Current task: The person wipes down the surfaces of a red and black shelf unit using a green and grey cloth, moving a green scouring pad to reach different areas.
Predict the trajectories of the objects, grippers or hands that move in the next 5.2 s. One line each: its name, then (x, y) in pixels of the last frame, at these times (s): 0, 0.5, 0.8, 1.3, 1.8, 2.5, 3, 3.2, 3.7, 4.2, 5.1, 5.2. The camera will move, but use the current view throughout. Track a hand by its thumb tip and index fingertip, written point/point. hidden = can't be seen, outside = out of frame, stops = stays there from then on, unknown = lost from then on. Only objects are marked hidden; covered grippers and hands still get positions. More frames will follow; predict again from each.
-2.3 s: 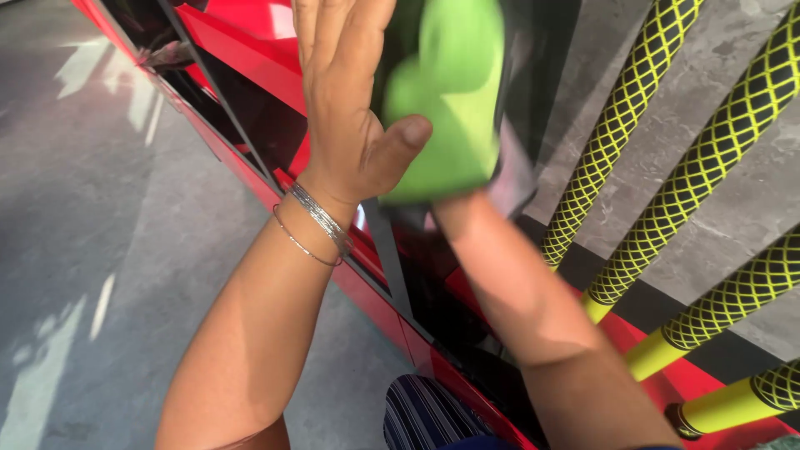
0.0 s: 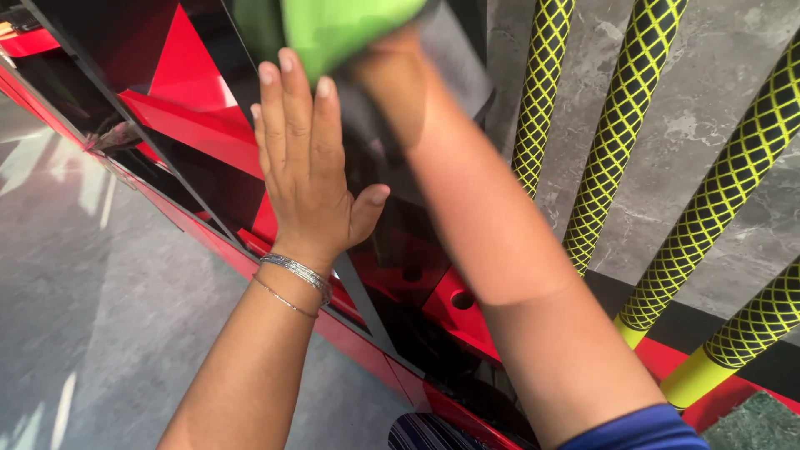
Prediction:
green and grey cloth: (362, 27) (393, 118) (316, 25) (320, 51) (300, 19) (431, 40) (398, 276) (428, 141) (455, 210) (419, 193) (410, 232) (432, 197)
left hand: (389, 181)/(321, 82) (371, 189)/(307, 85) (356, 193)/(257, 99) (359, 200)/(273, 104) (354, 191)/(253, 109) (384, 166)/(351, 93) (397, 178)/(373, 100) (401, 173)/(380, 102) (400, 167)/(375, 95) (412, 161)/(390, 102) (408, 163)/(395, 103) (402, 158)/(393, 112)
right hand: (338, 23)/outside (351, 94)/(353, 68) (269, 30)/outside (276, 83)/(264, 51) (274, 41)/(257, 5) (401, 46)/(413, 17) (378, 226)/(384, 197) (394, 137)/(402, 106) (447, 169)/(446, 164) (384, 158)/(375, 120) (418, 179)/(424, 150) (437, 154)/(444, 129)

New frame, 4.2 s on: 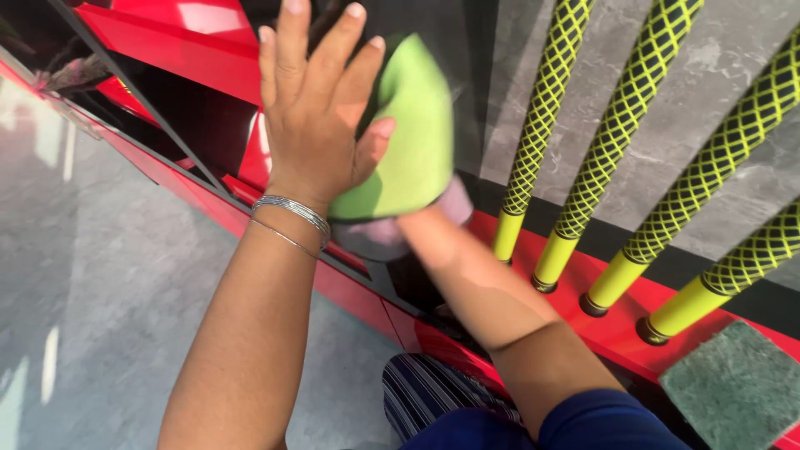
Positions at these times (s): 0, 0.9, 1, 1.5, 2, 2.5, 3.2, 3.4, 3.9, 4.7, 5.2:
green and grey cloth: (406, 150) (398, 193) (419, 157) (425, 252) (448, 173) (403, 279) (451, 211) (423, 255) (474, 137) (468, 117) (441, 244)
left hand: (400, 111)/(374, 46) (395, 116)/(379, 47) (388, 110)/(378, 58) (410, 169)/(408, 139) (422, 174)/(419, 140) (424, 171)/(419, 135) (437, 165)/(431, 128) (438, 167)/(429, 129) (446, 190)/(431, 135) (455, 208)/(442, 138) (464, 203)/(440, 132)
right hand: (369, 113)/(357, 71) (404, 137)/(409, 106) (423, 111)/(429, 84) (405, 189)/(412, 162) (416, 156)/(407, 135) (405, 203)/(409, 177) (435, 162)/(443, 139) (408, 189)/(416, 161) (447, 123)/(457, 103) (453, 127)/(464, 107) (435, 193)/(449, 171)

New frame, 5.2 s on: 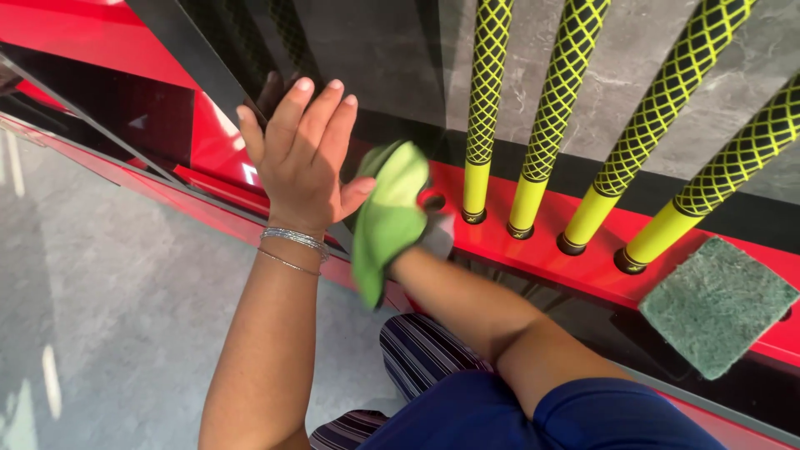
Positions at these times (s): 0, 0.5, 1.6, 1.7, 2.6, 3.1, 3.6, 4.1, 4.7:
green and grey cloth: (392, 215) (420, 99) (426, 118) (419, 141) (416, 172) (413, 138) (393, 183) (424, 228) (425, 123)
left hand: (381, 174)/(348, 102) (381, 179)/(350, 105) (369, 156)/(346, 107) (361, 140)/(343, 104) (441, 182)/(416, 142) (424, 145)/(436, 102) (386, 194)/(396, 138) (427, 208)/(430, 168) (431, 127)/(435, 74)
right hand: (376, 165)/(388, 139) (396, 104)/(407, 83) (376, 90)/(387, 68) (380, 99)/(392, 78) (409, 177)/(406, 156) (435, 182)/(451, 142) (473, 169)/(460, 144) stops

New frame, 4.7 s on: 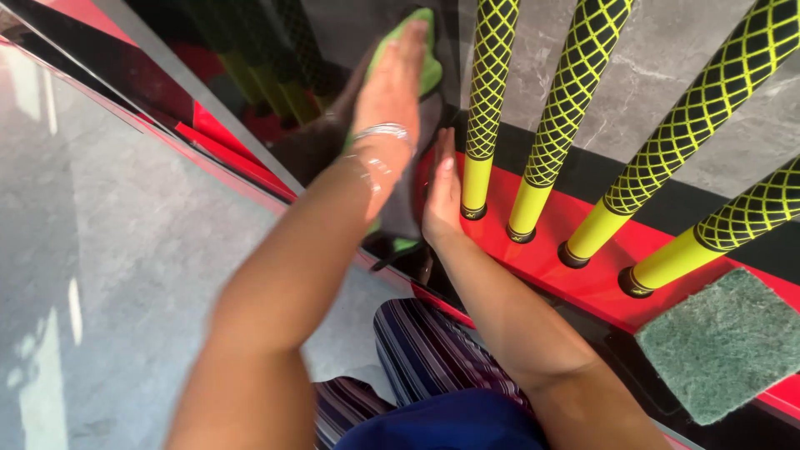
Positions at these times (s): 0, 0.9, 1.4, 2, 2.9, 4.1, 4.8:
green and grey cloth: (406, 100) (417, 52) (395, 202) (400, 116) (400, 108) (393, 211) (404, 208)
left hand: (414, 105)/(421, 47) (423, 56)/(435, 0) (400, 195)/(414, 156) (396, 102)/(403, 43) (404, 114)/(409, 60) (399, 217)/(399, 180) (430, 185)/(432, 164)
right hand: (452, 160)/(452, 130) (435, 167)/(452, 136) (439, 172)/(444, 139) (445, 171)/(453, 134) (441, 178)/(452, 139) (437, 188)/(444, 145) (383, 227)/(404, 165)

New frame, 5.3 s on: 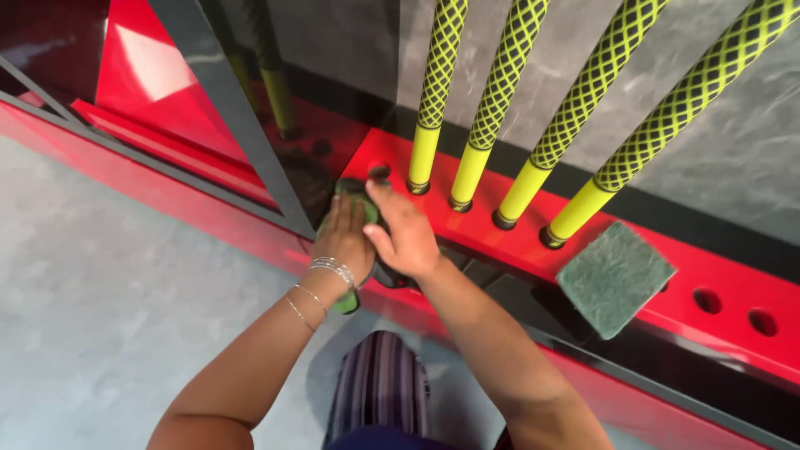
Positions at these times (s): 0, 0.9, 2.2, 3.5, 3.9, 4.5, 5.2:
green and grey cloth: (354, 231) (341, 214) (314, 211) (464, 277) (461, 289) (692, 400) (679, 375)
green scouring pad: (615, 279) (615, 279) (615, 279) (615, 279) (515, 243) (367, 153) (375, 152)
left hand: (371, 230)/(358, 193) (375, 218)/(347, 189) (343, 224)/(332, 204) (575, 307)/(607, 283) (456, 269)/(474, 243) (353, 193)/(356, 166) (368, 193)/(368, 171)
right hand: (366, 222)/(371, 181) (406, 272)/(403, 252) (325, 255)/(328, 200) (456, 305)/(484, 263) (400, 282)/(409, 255) (720, 368)/(718, 360) (677, 354)/(680, 352)

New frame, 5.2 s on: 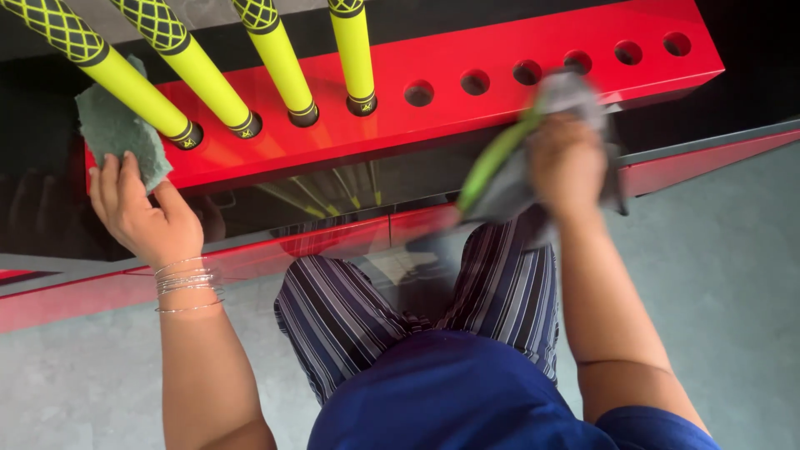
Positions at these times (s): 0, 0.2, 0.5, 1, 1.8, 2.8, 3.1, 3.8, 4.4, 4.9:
green and grey cloth: (538, 156) (524, 152) (345, 187) (515, 92) (479, 78) (254, 97) (291, 70) (402, 57) (379, 68) (415, 61)
green scouring pad: (122, 131) (120, 144) (119, 177) stops
left hand: (156, 182)/(133, 158) (159, 187)/(134, 163) (265, 184)/(223, 150) (282, 181)/(251, 151) (293, 189)/(262, 161) (267, 194)/(225, 163) (268, 192)/(220, 163) (271, 189)/(224, 160) (353, 206)/(316, 162) (422, 198)/(404, 149)
right hand: (528, 139)/(530, 136) (522, 139)/(525, 146) (323, 213)/(322, 190) (520, 85)/(524, 54) (411, 68)/(391, 49) (282, 44)/(266, 37) (263, 56)/(244, 51) (349, 42)/(327, 37) (330, 66)/(313, 47) (395, 45)/(372, 31)

